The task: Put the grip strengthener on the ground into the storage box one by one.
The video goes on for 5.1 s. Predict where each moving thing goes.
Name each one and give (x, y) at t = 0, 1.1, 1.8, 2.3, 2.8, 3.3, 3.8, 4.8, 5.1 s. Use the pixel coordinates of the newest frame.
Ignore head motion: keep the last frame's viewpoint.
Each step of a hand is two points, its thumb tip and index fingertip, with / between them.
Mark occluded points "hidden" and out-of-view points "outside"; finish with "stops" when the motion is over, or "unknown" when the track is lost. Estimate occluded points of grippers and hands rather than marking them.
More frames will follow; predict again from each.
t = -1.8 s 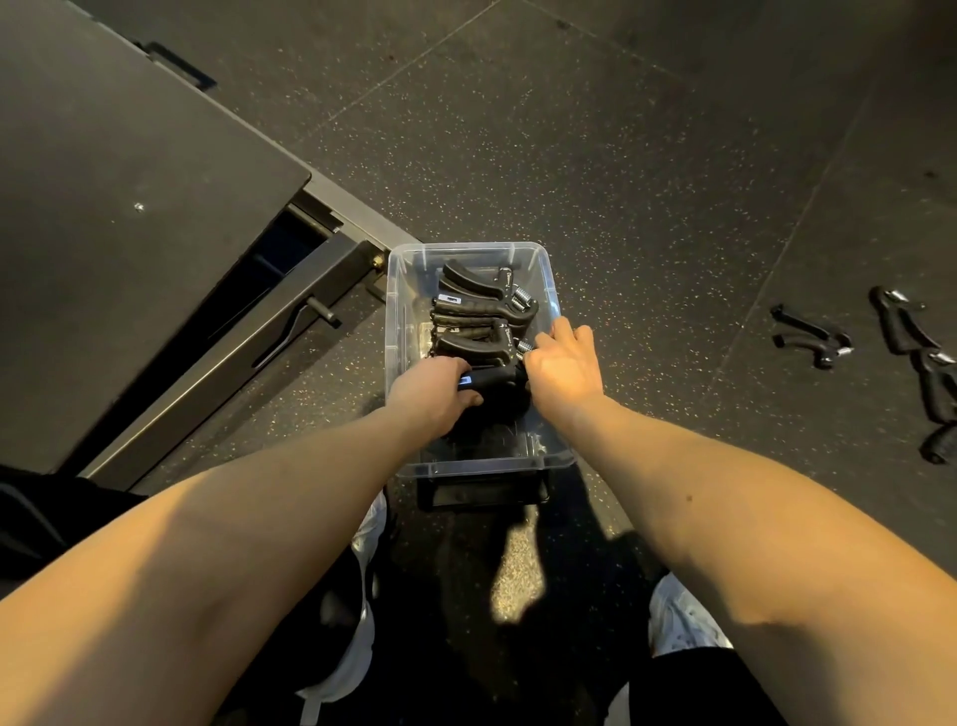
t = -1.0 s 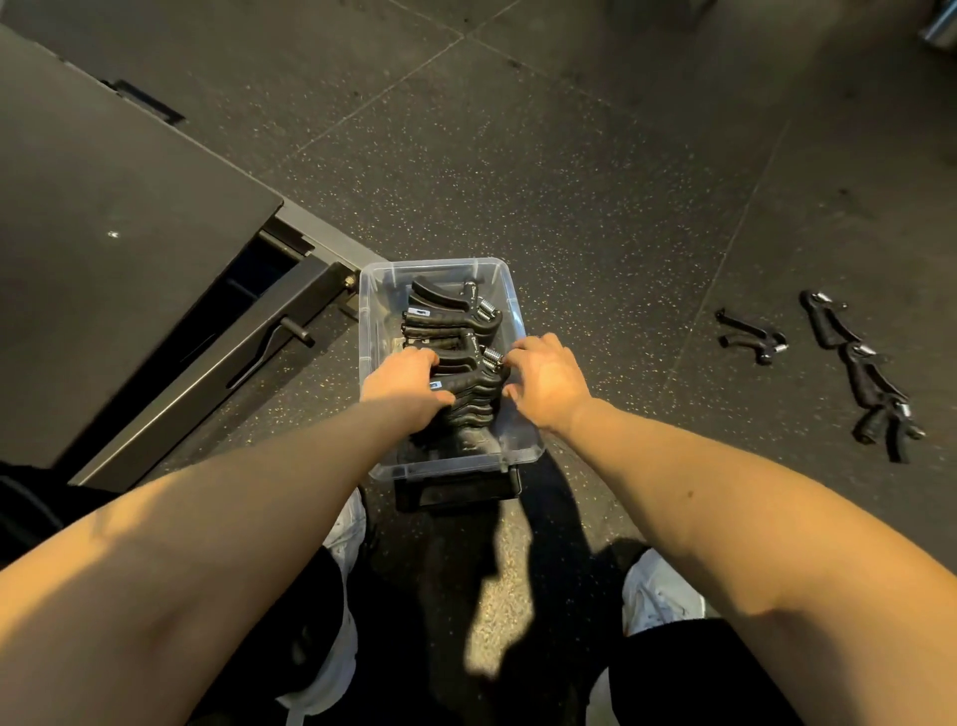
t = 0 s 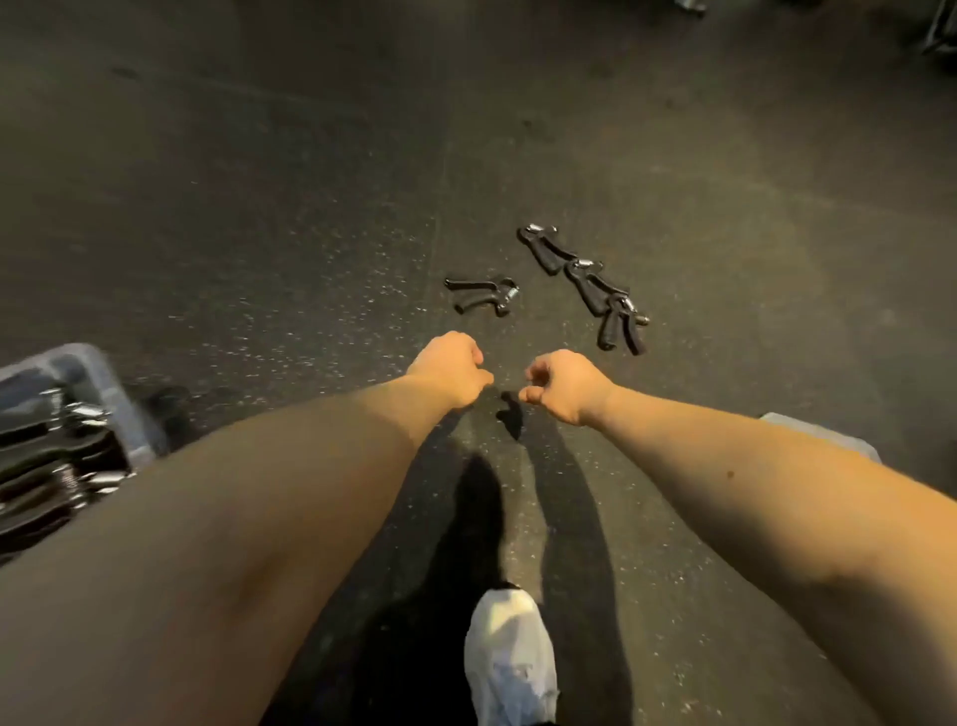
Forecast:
black grip strengthener: (484, 295) (474, 323) (390, 374) (28, 462) (32, 605) (47, 634) (67, 625) (107, 633) (114, 631)
left hand: (487, 377)/(478, 365) (461, 343)/(450, 328) (363, 400)/(358, 399) outside outside outside outside (61, 670)/(79, 660) (82, 671)/(100, 653)
right hand: (520, 398)/(530, 385) (485, 330)/(500, 324) (398, 384)/(426, 361) (90, 465)/(86, 438) (79, 561)/(90, 550) (130, 568)/(133, 579) (125, 573)/(143, 571) (115, 604)/(125, 623) (63, 607)/(92, 618)

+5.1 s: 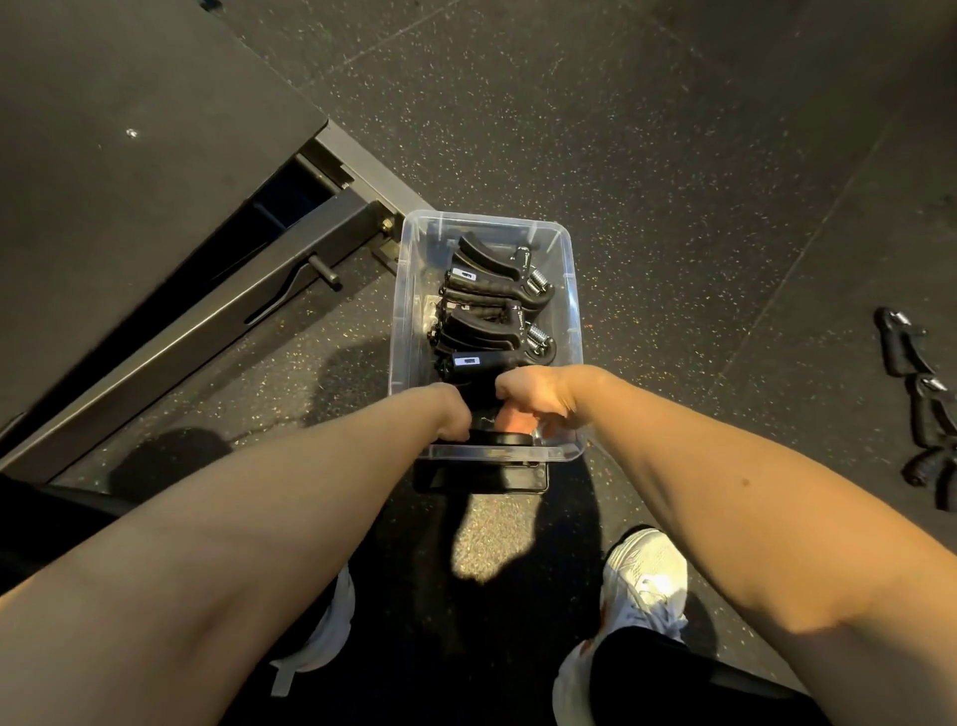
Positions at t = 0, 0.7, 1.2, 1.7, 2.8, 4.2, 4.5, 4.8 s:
black grip strengthener: (490, 431) (491, 432) (486, 437) (491, 434) (535, 380) (486, 425) (478, 431) (474, 432)
left hand: (460, 441)/(457, 434) (497, 441)/(476, 448) (494, 445)/(480, 449) (477, 439)/(470, 454) (499, 377)/(485, 387) (451, 427)/(477, 403) (458, 418)/(465, 423) (456, 423)/(449, 437)
right hand: (503, 402)/(510, 420) (524, 434)/(499, 439) (503, 445)/(489, 435) (517, 430)/(488, 428) (584, 388)/(573, 341) (527, 426)/(501, 423) (503, 427)/(489, 418) (496, 433)/(484, 426)

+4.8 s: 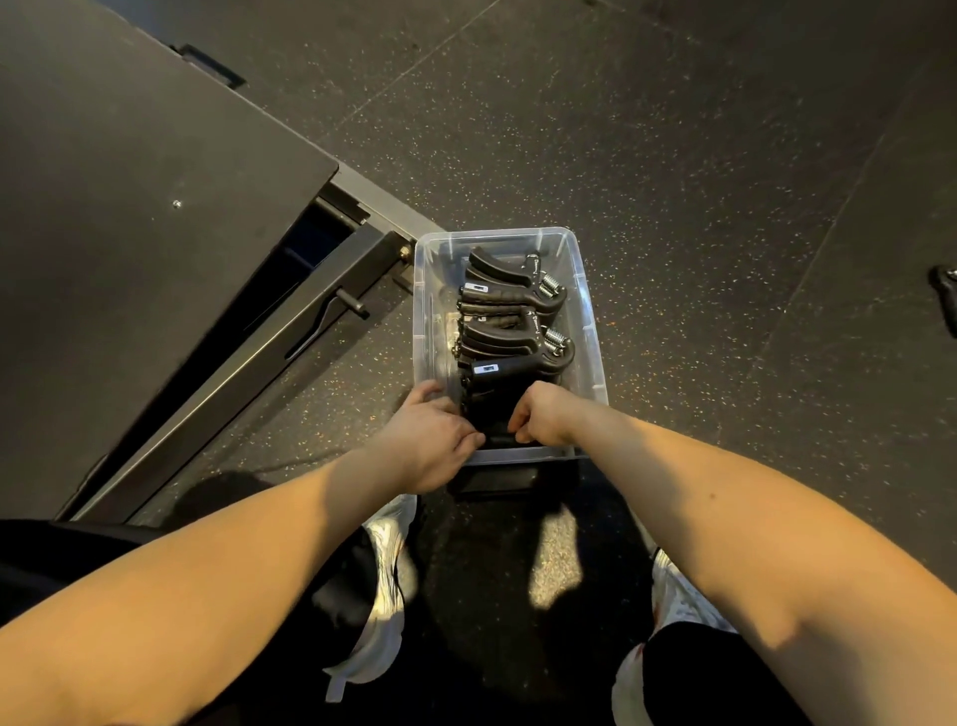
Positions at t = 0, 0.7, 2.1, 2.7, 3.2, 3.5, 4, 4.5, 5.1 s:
black grip strengthener: outside outside outside outside outside outside outside (892, 384) (737, 235)
left hand: (480, 429)/(478, 444) (508, 453)/(482, 448) (580, 340)/(545, 347) (904, 443)/(857, 444) (954, 474)/(940, 459) outside/(955, 431) outside/(940, 423) (892, 395)/(867, 400) (702, 261)/(679, 270)
right hand: (524, 437)/(512, 432) (528, 434)/(507, 432) (681, 389)/(662, 376) outside outside outside outside (875, 430)/(875, 429) (737, 318)/(731, 316)

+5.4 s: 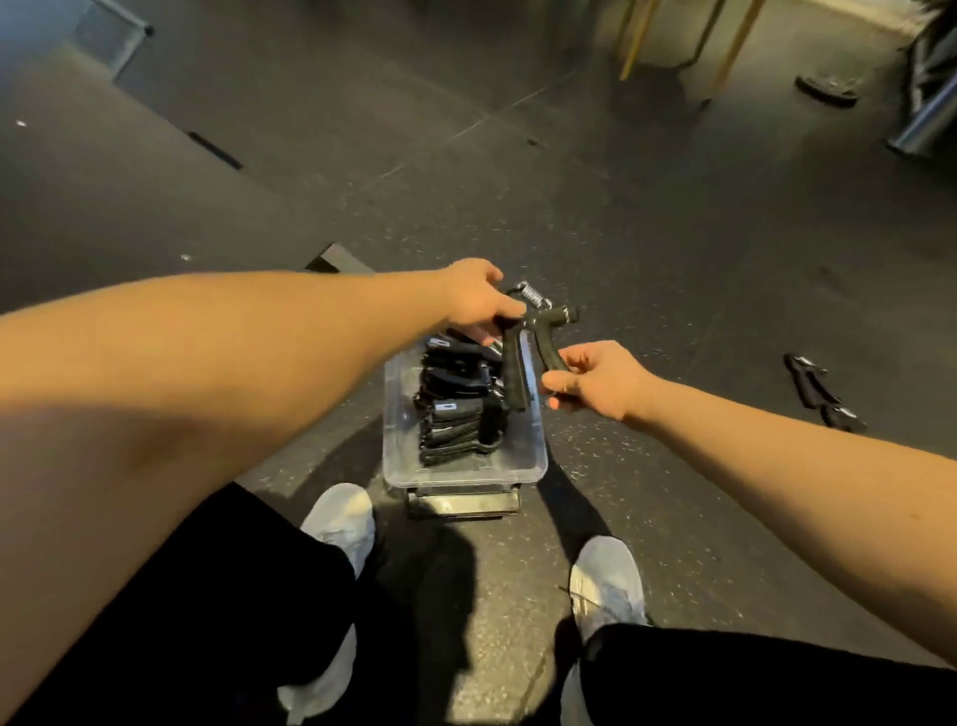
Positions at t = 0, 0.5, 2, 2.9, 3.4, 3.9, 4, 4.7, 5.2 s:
black grip strengthener: (532, 341) (481, 408) (457, 456) (463, 461) stops
left hand: (520, 319)/(506, 292) (462, 395)/(465, 396) (440, 462)/(445, 463) (435, 470)/(453, 457) (433, 469)/(452, 460) (466, 382)/(454, 386) (479, 351)/(466, 352) (704, 292)/(678, 290) (795, 388)/(783, 383)
right hand: (549, 382)/(557, 389) (514, 422)/(513, 420) (483, 471)/(469, 464) (489, 466)/(478, 471) (487, 462)/(472, 466) (521, 399)/(506, 380) (538, 376)/(526, 358) (719, 319)/(720, 294) (820, 438)/(831, 440)

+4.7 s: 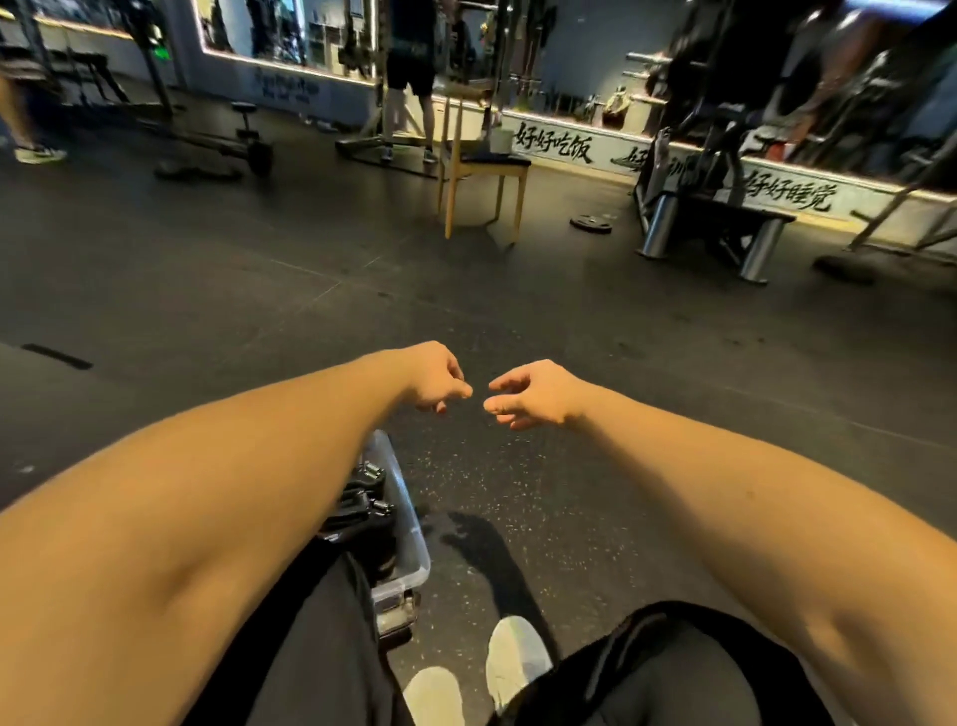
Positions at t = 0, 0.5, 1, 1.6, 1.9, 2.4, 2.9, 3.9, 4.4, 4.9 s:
black grip strengthener: (667, 458) (667, 458) (667, 458) (672, 459) (670, 471) (659, 487) (588, 507) (461, 455) (358, 459) (346, 486)
black grip strengthener: (631, 428) (631, 428) (631, 428) (637, 427) (637, 430) (616, 479) (551, 524) (507, 574) stops
left hand: (472, 393)/(461, 394) (594, 438)/(589, 437) (648, 471)/(642, 472) (644, 460)/(647, 441) (641, 458)/(644, 445) (603, 507)/(614, 496) (561, 547)/(567, 546) (428, 473)/(427, 457) (321, 440)/(310, 445) (313, 476)/(307, 476)
right hand: (485, 407)/(490, 390) (625, 470)/(630, 469) (663, 475)/(667, 476) (664, 480)/(676, 479) (663, 488)/(673, 490) (646, 506)/(655, 512) (583, 540)/(591, 538) (475, 477)/(478, 479) (383, 456)/(380, 462) (387, 466)/(382, 479)

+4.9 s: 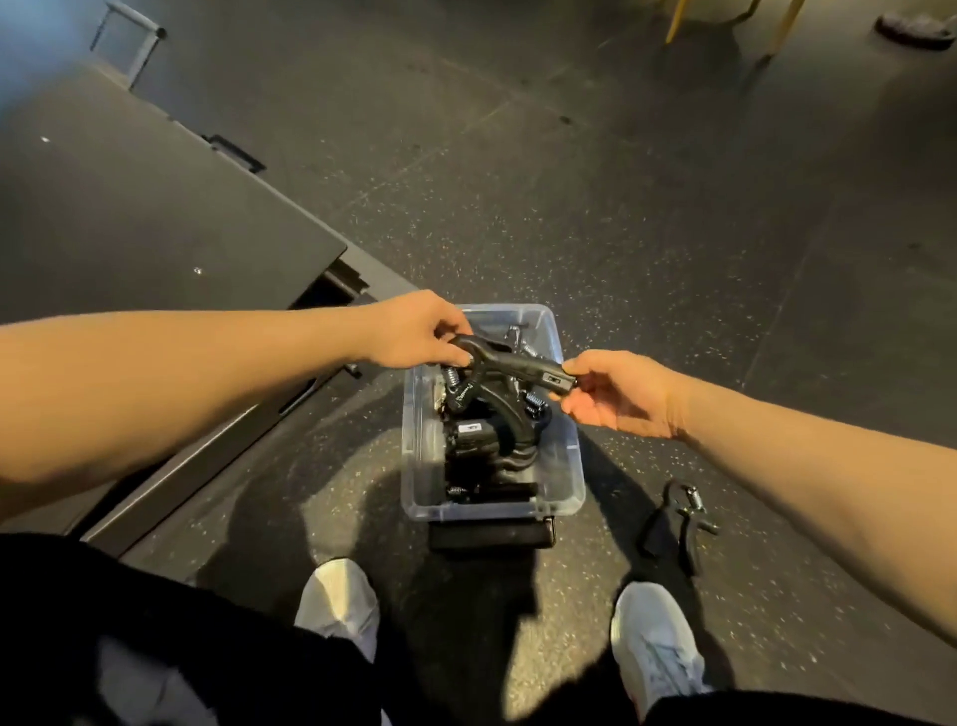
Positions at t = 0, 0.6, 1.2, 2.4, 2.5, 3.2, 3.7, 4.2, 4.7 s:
black grip strengthener: (504, 380) (499, 454) (494, 465) (499, 474) (499, 474) (503, 478) (502, 478) (513, 474) (492, 477)
left hand: (468, 362)/(461, 359) (468, 479)/(459, 466) (457, 470)/(455, 462) (470, 465)/(455, 467) (470, 467)/(454, 464) (482, 483)/(469, 471) (478, 489)/(473, 457) (505, 471)/(490, 480) (673, 527)/(659, 532)
right hand: (563, 371)/(553, 386) (549, 441)/(533, 448) (540, 461)/(536, 464) (545, 475)/(531, 476) (551, 480)/(522, 476) (558, 487)/(537, 489) (559, 489)/(535, 485) (545, 474)/(528, 476) (699, 517)/(718, 520)

